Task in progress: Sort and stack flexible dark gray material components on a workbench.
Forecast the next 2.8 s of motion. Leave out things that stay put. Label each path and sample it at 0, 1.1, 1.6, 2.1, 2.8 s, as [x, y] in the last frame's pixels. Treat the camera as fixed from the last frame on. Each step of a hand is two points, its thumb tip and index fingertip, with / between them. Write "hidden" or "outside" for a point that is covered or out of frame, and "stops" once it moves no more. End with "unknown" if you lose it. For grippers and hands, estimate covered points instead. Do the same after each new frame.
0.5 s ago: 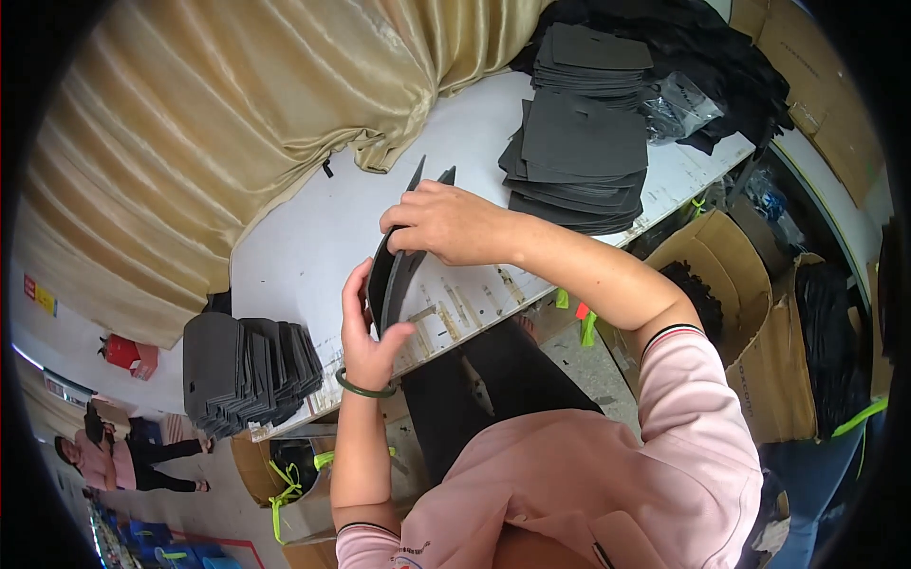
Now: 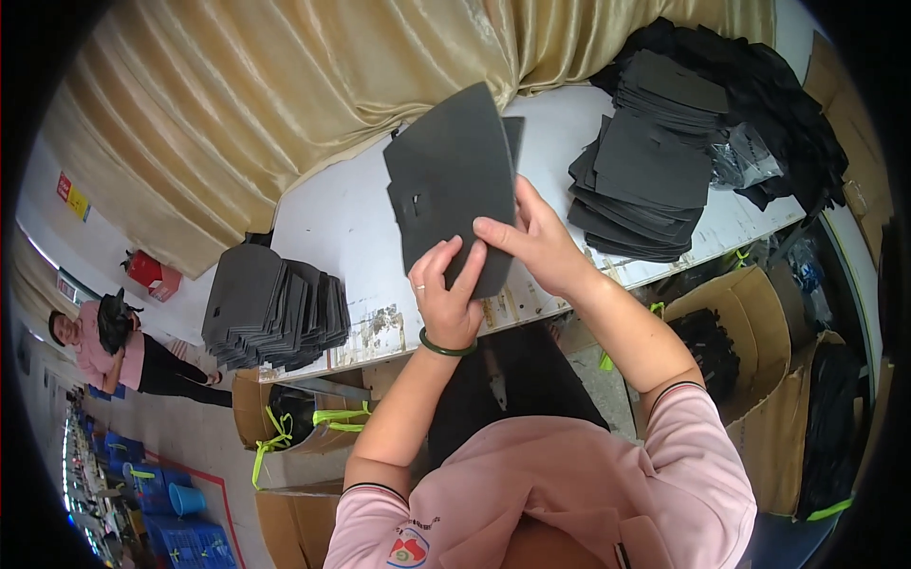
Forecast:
small bunch of dark gray panels: [453, 185] [635, 65] [640, 153] [625, 161] [625, 161]
left hand: [469, 287]/[485, 247] [356, 334]/[359, 324] [287, 375]/[298, 375] [290, 364]/[297, 364] [268, 359]/[276, 349]
right hand: [487, 218]/[481, 181] [673, 140]/[680, 112] [660, 207]/[660, 176] [448, 274]/[435, 251] [340, 283]/[340, 290]

